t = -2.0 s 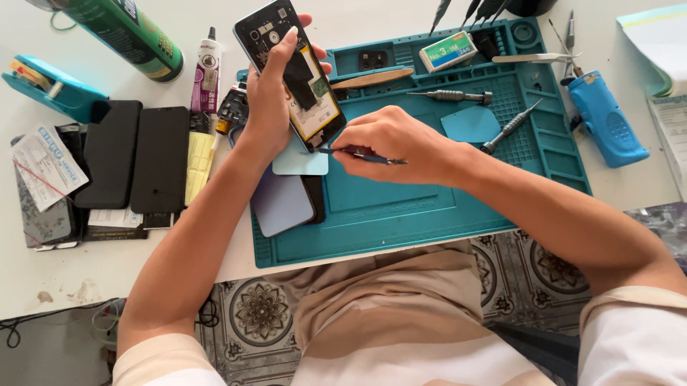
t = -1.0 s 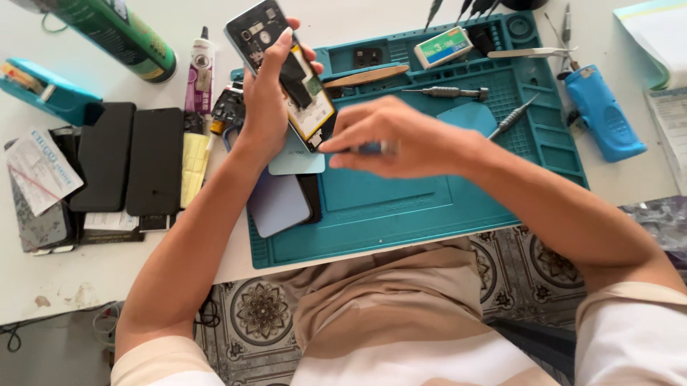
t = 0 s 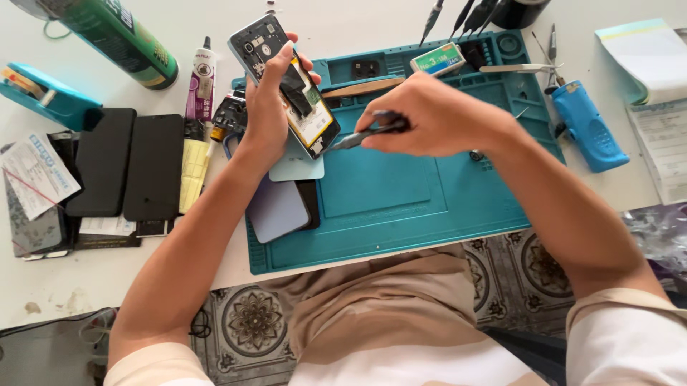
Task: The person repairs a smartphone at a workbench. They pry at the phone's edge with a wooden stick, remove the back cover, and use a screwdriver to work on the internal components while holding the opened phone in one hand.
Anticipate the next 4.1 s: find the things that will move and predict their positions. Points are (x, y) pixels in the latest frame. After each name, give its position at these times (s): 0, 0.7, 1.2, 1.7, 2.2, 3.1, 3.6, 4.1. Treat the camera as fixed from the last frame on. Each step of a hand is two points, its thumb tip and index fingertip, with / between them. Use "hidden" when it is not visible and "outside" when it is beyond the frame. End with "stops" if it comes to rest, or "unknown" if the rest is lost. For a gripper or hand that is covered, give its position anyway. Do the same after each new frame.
blue tweezers: (389, 118) (374, 132) (373, 140) (358, 174) (364, 160) (370, 146) (381, 137) (376, 142)
gray precision screwdriver: (367, 133) (359, 139) (355, 143) (347, 154) (358, 149) (359, 143) stops
left hand: (284, 48)/(293, 37) (285, 48)/(294, 36) (283, 49)/(294, 36) (281, 50)/(295, 37) (249, 49)/(291, 44) (248, 46)/(280, 38) stops
right hand: (372, 148)/(369, 137) (360, 150)/(356, 137) (360, 153)/(356, 141) (341, 172)/(361, 157) (356, 162)/(353, 134) (367, 157)/(360, 112) (364, 158)/(372, 130) (366, 158)/(367, 130)

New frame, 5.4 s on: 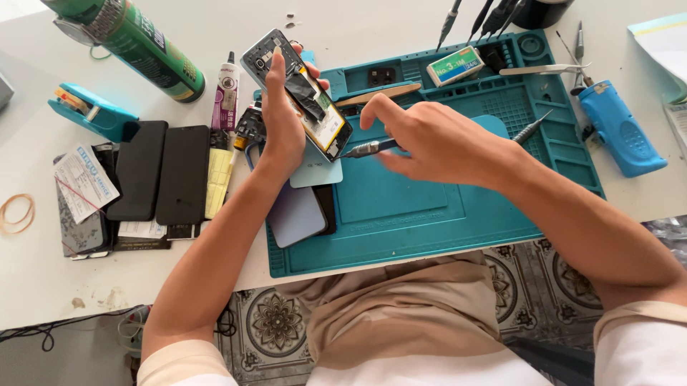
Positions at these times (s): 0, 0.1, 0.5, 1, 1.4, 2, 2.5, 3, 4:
opened smartphone: (297, 94) (297, 94) (297, 96) (304, 101) (305, 101) (307, 102) (309, 102) (310, 102) (317, 114)
blue tweezers: (389, 145) (390, 143) (401, 119) (422, 104) (439, 96) (432, 127) (415, 126) (387, 132) (441, 49)
gray precision screwdriver: (376, 147) (377, 147) (388, 125) (410, 118) (426, 123) (421, 134) (417, 132) (417, 111) (416, 61)
left hand: (273, 56)/(299, 50) (273, 58)/(298, 50) (274, 56)/(298, 50) (261, 61)/(312, 52) (267, 57)/(317, 53) (276, 58)/(322, 55) (275, 57)/(323, 56) (273, 55)/(323, 55) (254, 60)/(330, 31)
right hand: (380, 160)/(374, 119) (384, 158)/(368, 116) (387, 137)/(396, 120) (404, 124)/(427, 112) (427, 119)/(438, 90) (429, 138)/(429, 138) (417, 140)/(415, 130) (386, 143)/(383, 134) (428, 66)/(434, 57)

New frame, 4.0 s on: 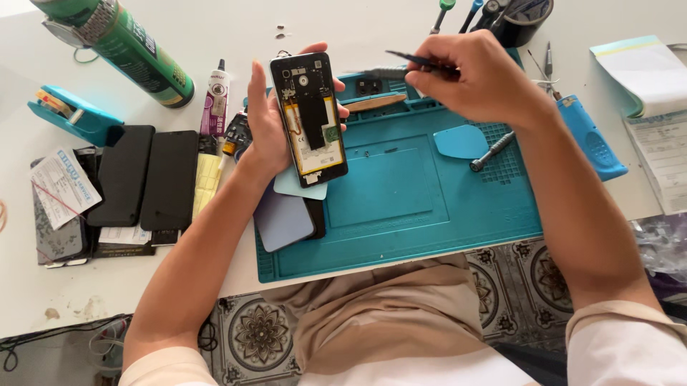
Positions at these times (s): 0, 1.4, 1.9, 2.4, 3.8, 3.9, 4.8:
opened smartphone: (309, 119) (329, 149) (329, 157) stops
blue tweezers: (424, 62) (411, 66) (393, 90) (394, 85) (408, 86) (402, 92) (414, 113)
gray precision screwdriver: (401, 73) (398, 83) (388, 104) (386, 101) (395, 98) (396, 102) (405, 125)
left hand: (251, 66)/(322, 43) (303, 83)/(357, 80) (319, 82)/(356, 111) (322, 83)/(355, 111) (322, 82)/(352, 113) (324, 82)/(354, 115) (321, 82)/(350, 109)
right hand: (413, 77)/(418, 69) (388, 87)/(406, 80) (379, 114)/(380, 97) (387, 112)/(394, 76) (395, 109)/(407, 92) (391, 111)/(403, 99) (401, 130)/(422, 126)

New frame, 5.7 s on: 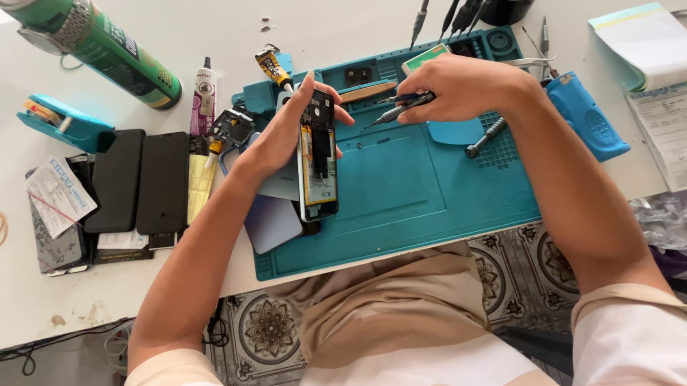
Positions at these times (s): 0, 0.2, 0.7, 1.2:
right hand: (401, 121)/(405, 103) (399, 119)/(402, 100) (391, 121)/(412, 114) (392, 122)/(411, 118)

